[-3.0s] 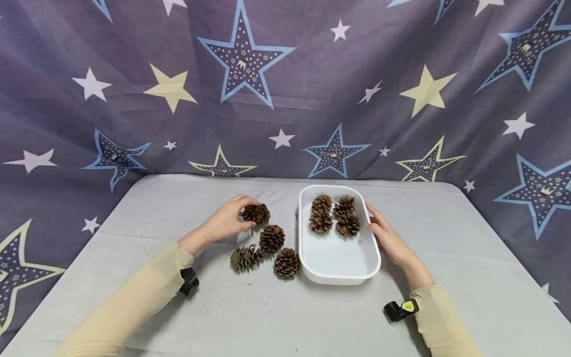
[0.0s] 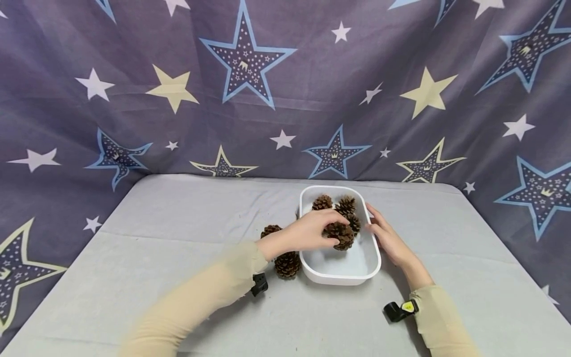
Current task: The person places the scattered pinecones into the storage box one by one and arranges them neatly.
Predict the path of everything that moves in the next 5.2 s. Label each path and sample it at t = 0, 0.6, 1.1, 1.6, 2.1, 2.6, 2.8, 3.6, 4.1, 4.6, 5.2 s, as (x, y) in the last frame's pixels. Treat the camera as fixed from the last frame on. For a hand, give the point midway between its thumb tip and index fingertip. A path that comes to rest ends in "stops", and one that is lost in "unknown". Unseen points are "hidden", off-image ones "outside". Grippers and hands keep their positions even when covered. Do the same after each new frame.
brown pinecone: (339, 235) (348, 246) (352, 243) (356, 239) (356, 241) stops
left hand: (338, 231) (348, 242) (354, 239) (357, 236) (356, 238) (352, 239) (342, 233) (291, 223) (271, 234) (270, 241) (272, 233)

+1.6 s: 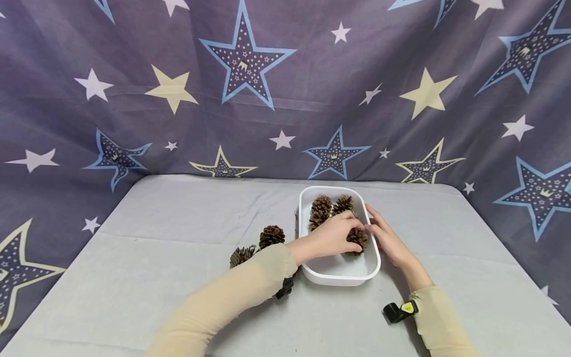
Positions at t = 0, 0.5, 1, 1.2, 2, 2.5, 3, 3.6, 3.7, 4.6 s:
left hand: (356, 237) (356, 239) (352, 239) (341, 234) (290, 223) (271, 234) (269, 242) (271, 234) (271, 233) (271, 226)

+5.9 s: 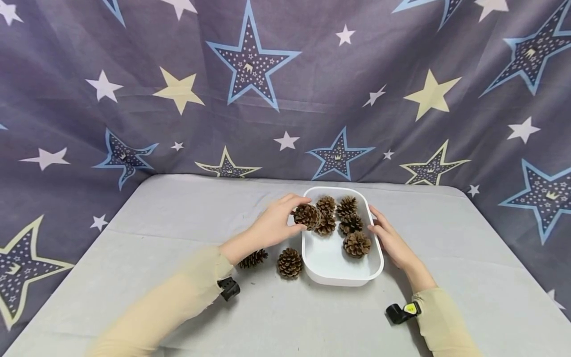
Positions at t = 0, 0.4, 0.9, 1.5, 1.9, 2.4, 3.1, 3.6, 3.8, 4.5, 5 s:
brown pinecone: (307, 216) (324, 227) (329, 238) (331, 242) stops
left hand: (303, 213) (321, 224) (328, 236) (329, 239) (328, 241) (325, 237) (291, 224) (282, 235) (287, 241) (293, 255) (291, 258)

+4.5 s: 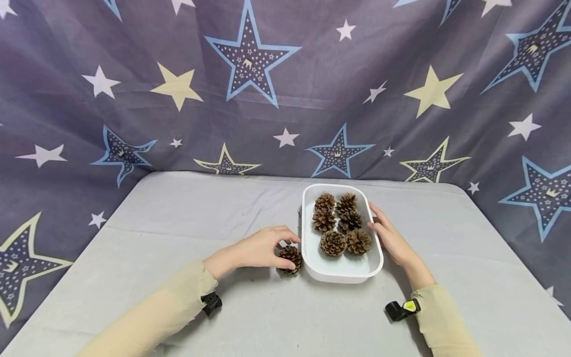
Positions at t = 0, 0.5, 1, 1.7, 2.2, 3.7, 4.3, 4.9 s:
brown pinecone: (289, 260) (288, 259) (285, 252) (299, 240) (329, 245) (359, 259) stops
left hand: (293, 252) (291, 256) (290, 250) (306, 238) (335, 242) (364, 260) (362, 263) (359, 264)

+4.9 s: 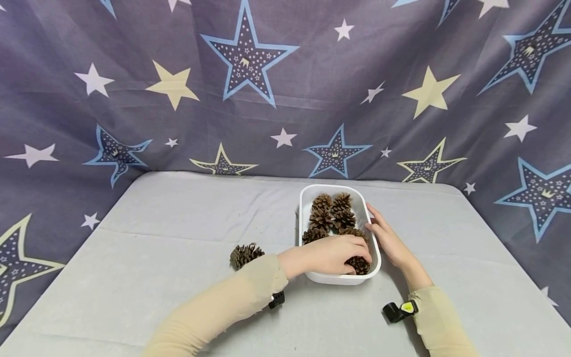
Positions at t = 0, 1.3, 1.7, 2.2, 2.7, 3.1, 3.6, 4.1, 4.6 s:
brown pinecone: (246, 257) (246, 257) (246, 257) (251, 255) (252, 255) (253, 252) (261, 250) (278, 241) (292, 233)
left hand: (357, 265) (292, 236) (269, 242) (261, 257) (259, 259) (258, 256) (269, 249) (286, 238) (299, 230)

